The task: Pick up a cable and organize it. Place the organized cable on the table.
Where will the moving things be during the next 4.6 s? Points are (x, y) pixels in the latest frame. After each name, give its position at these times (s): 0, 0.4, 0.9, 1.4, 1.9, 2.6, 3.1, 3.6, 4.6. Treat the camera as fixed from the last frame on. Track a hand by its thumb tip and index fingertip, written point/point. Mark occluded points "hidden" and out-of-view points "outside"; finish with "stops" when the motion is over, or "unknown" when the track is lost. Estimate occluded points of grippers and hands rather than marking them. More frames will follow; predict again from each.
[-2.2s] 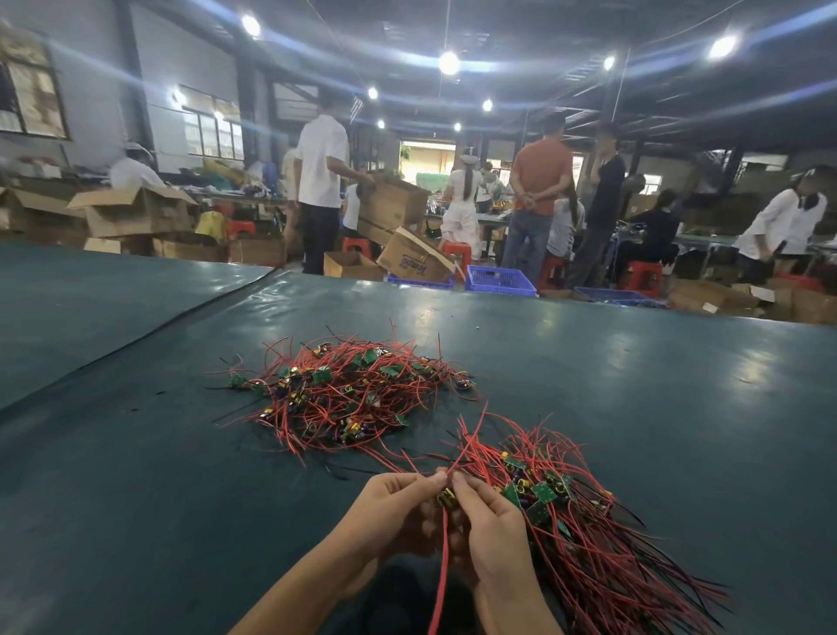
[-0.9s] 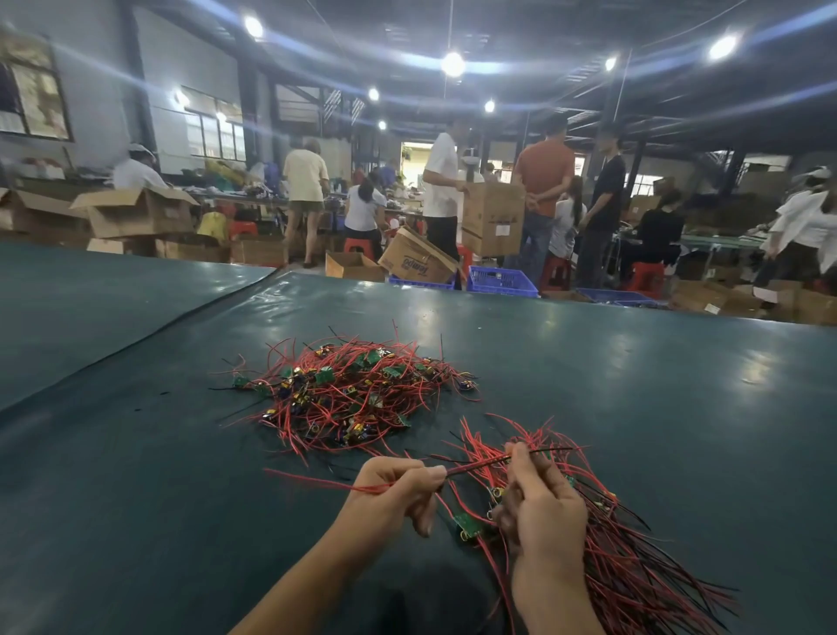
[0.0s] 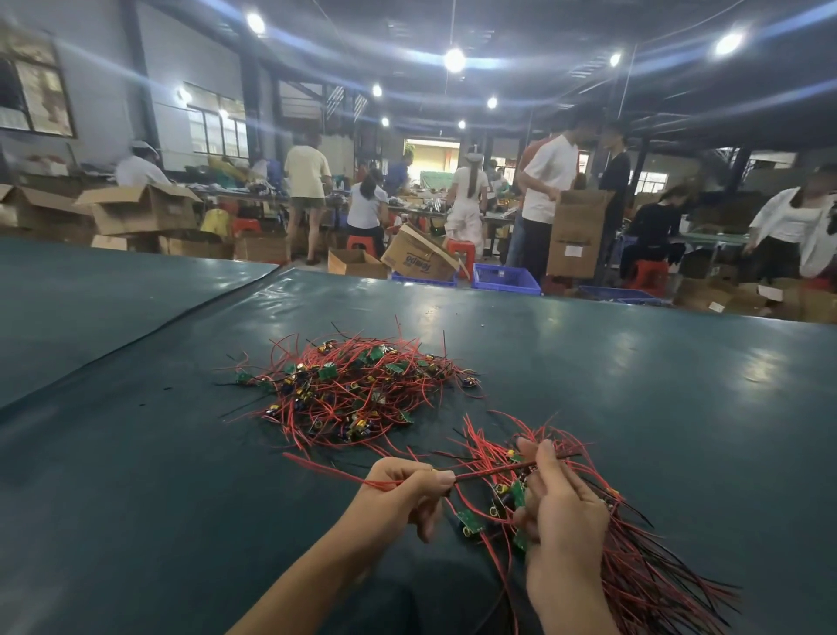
red and black wired circuit board cable: (438, 482) (441, 491) (515, 467) (521, 464) hidden hidden hidden hidden hidden
red and black wired circuit board cable: hidden hidden hidden hidden (326, 392) (378, 389) (450, 477) (456, 472) (449, 485)
left hand: (457, 479)/(426, 522) (452, 494)/(427, 525) (398, 440)/(403, 456) (320, 380)/(330, 365) (346, 395)/(323, 374) (386, 392)/(382, 377) (448, 484)/(458, 478) (388, 433)/(406, 454) (453, 460)/(457, 515)
right hand: (540, 442)/(514, 444) (456, 461)/(421, 530) (539, 462)/(505, 496) (514, 454)/(469, 475) (484, 456)/(450, 482) (481, 452)/(448, 478) (450, 474)/(441, 478) (472, 463)/(461, 481) (452, 468)/(429, 492)

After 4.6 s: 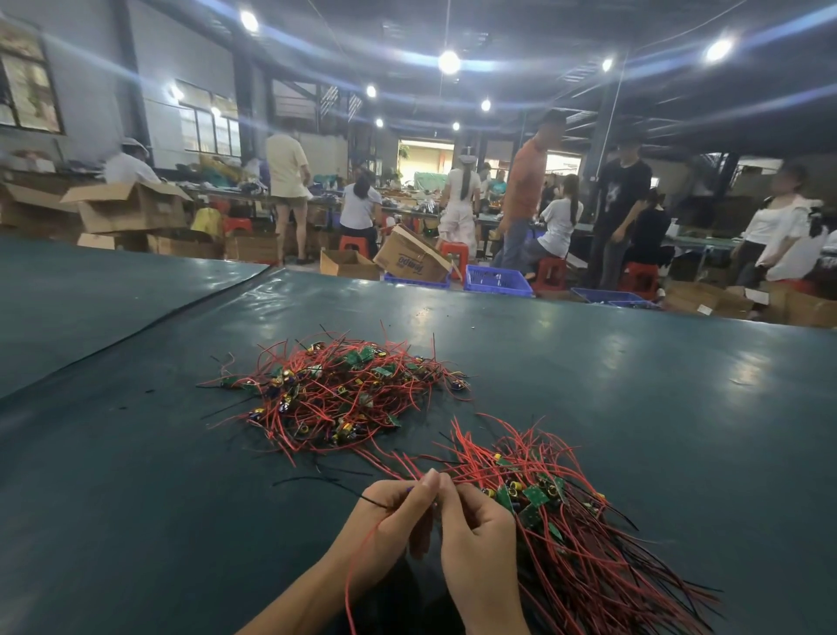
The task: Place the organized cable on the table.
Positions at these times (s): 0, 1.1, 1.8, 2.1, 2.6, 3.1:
red and black wired circuit board cable: (433, 490) (420, 493) (423, 496) (414, 498) (407, 488) (409, 488)
left hand: (438, 464)/(442, 520) (453, 481)/(460, 507) (449, 485)/(466, 503) (445, 487)/(432, 527) (434, 473)/(420, 514) (430, 476)/(414, 520)
right hand: (437, 473)/(413, 497) (450, 479)/(415, 490) (450, 468)/(418, 480) (483, 462)/(451, 466) (484, 451)/(460, 454) (517, 454)/(490, 460)

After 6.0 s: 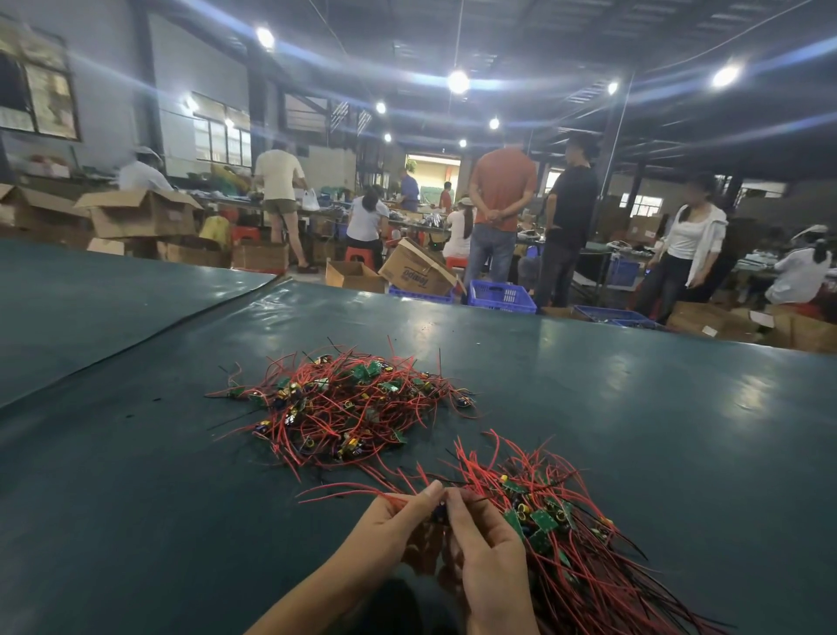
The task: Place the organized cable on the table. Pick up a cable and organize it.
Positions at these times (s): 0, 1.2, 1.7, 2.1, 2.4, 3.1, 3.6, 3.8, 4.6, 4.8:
red and black wired circuit board cable: (439, 508) (410, 487) (422, 499) (422, 501) (415, 488) (446, 509) (542, 490) (540, 496) (543, 503) (542, 503)
left hand: (439, 480)/(453, 531) (439, 484)/(415, 533) (454, 493)/(439, 540) (453, 498)/(426, 550) (441, 488)/(417, 540) (444, 480)/(430, 549) (361, 478)/(355, 438) (357, 487)/(349, 441) (341, 466)/(326, 437) (321, 463)/(320, 449)
right hand: (441, 498)/(431, 508) (517, 477)/(501, 476) (441, 488)/(420, 505) (499, 476)/(485, 477) (532, 466)/(515, 466) (456, 486)/(418, 532) (554, 485)/(510, 490) (549, 487)/(506, 483) (537, 488)/(492, 490) (534, 487)/(490, 492)

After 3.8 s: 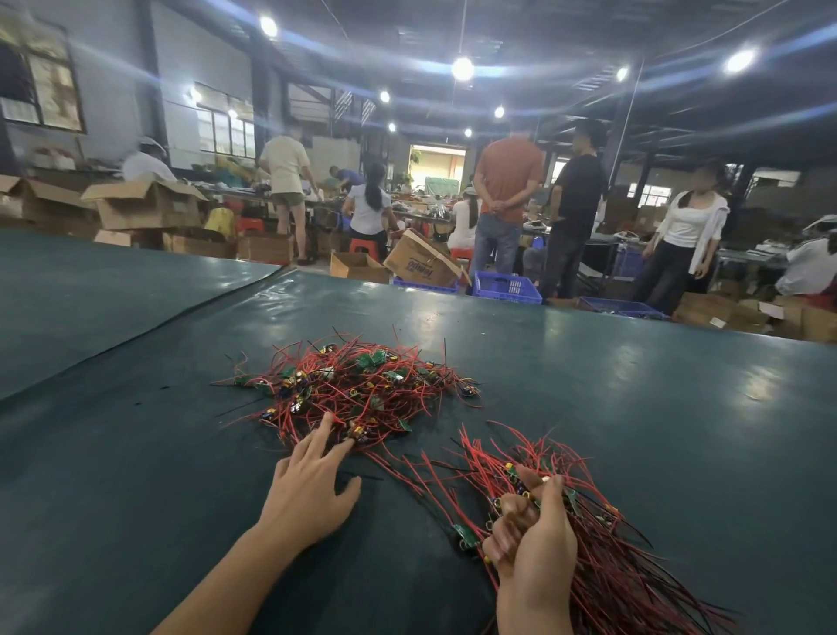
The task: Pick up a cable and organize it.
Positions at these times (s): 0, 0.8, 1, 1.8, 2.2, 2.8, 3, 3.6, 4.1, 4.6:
red and black wired circuit board cable: hidden hidden (319, 443) (453, 476) (455, 457) (435, 486) (434, 498) (443, 494) (432, 485) (441, 489)
left hand: (362, 473)/(353, 428) (346, 452)/(331, 424) (326, 449)/(325, 436) (433, 462)/(445, 459) (405, 441)/(432, 447) (399, 432)/(423, 456) (430, 446)/(445, 477) (452, 459)/(469, 500) (465, 477)/(458, 516) (461, 471)/(457, 526)
right hand: (553, 472)/(510, 469) (541, 474)/(496, 475) (538, 473)/(494, 478) (460, 473)/(433, 511) (462, 472)/(453, 454) (464, 475)/(438, 487) (457, 479)/(432, 480) (473, 475)/(450, 476) (466, 475)/(443, 490) (459, 478)/(442, 519)

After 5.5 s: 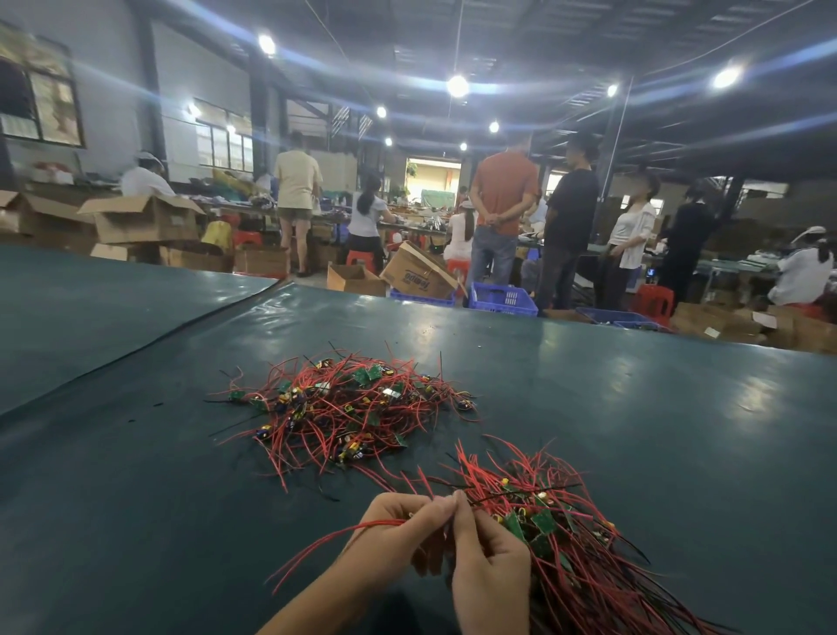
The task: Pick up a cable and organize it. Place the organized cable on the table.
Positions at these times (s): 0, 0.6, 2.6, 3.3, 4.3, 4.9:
red and black wired circuit board cable: (438, 507) (418, 470) hidden (445, 517) (511, 493) (518, 505)
left hand: (462, 494)/(454, 545) (421, 464)/(428, 501) unknown
right hand: (452, 491)/(426, 505) (544, 477)/(505, 481) unknown

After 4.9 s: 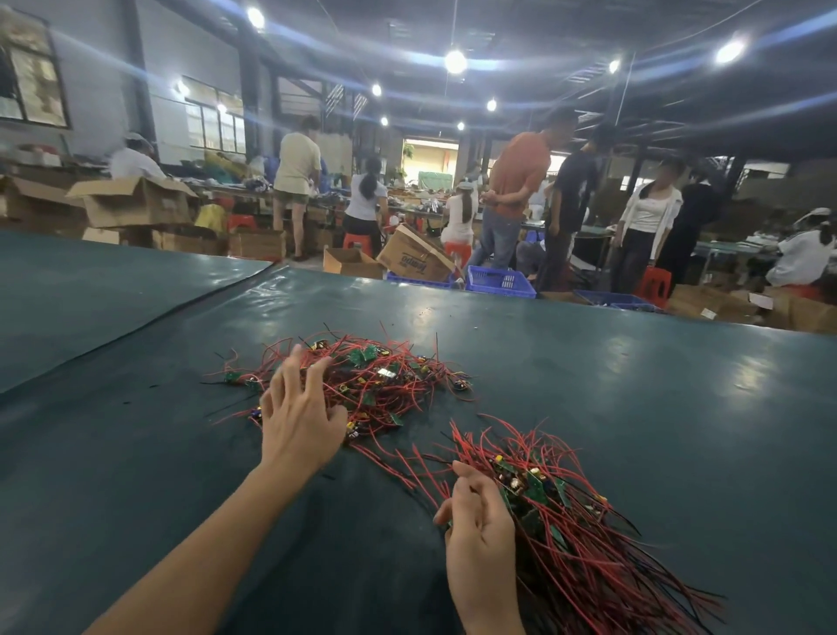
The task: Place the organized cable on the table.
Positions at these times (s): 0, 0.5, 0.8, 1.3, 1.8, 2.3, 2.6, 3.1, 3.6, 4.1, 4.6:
red and black wired circuit board cable: hidden hidden hidden hidden (302, 376) (300, 392) (372, 403) (444, 463) (458, 480) (455, 487) (416, 483)
left hand: (336, 406)/(325, 358) (295, 414)/(277, 376) (301, 395)/(295, 384) (299, 388)/(287, 360) (303, 383)/(305, 381) (309, 396)/(298, 385) (374, 414)/(371, 407) (411, 478)/(422, 457) (405, 477)/(400, 475) (411, 456)/(427, 465) (407, 463)/(414, 473)
right hand: (458, 479)/(444, 465) (438, 488)/(435, 471) (431, 486)/(430, 469) (432, 486)/(428, 479) (418, 486)/(411, 481) (416, 490)/(408, 486) (407, 491)/(404, 482) (419, 482)/(413, 476) (446, 477)/(429, 474) (475, 467)/(432, 462) (453, 470)/(436, 493)

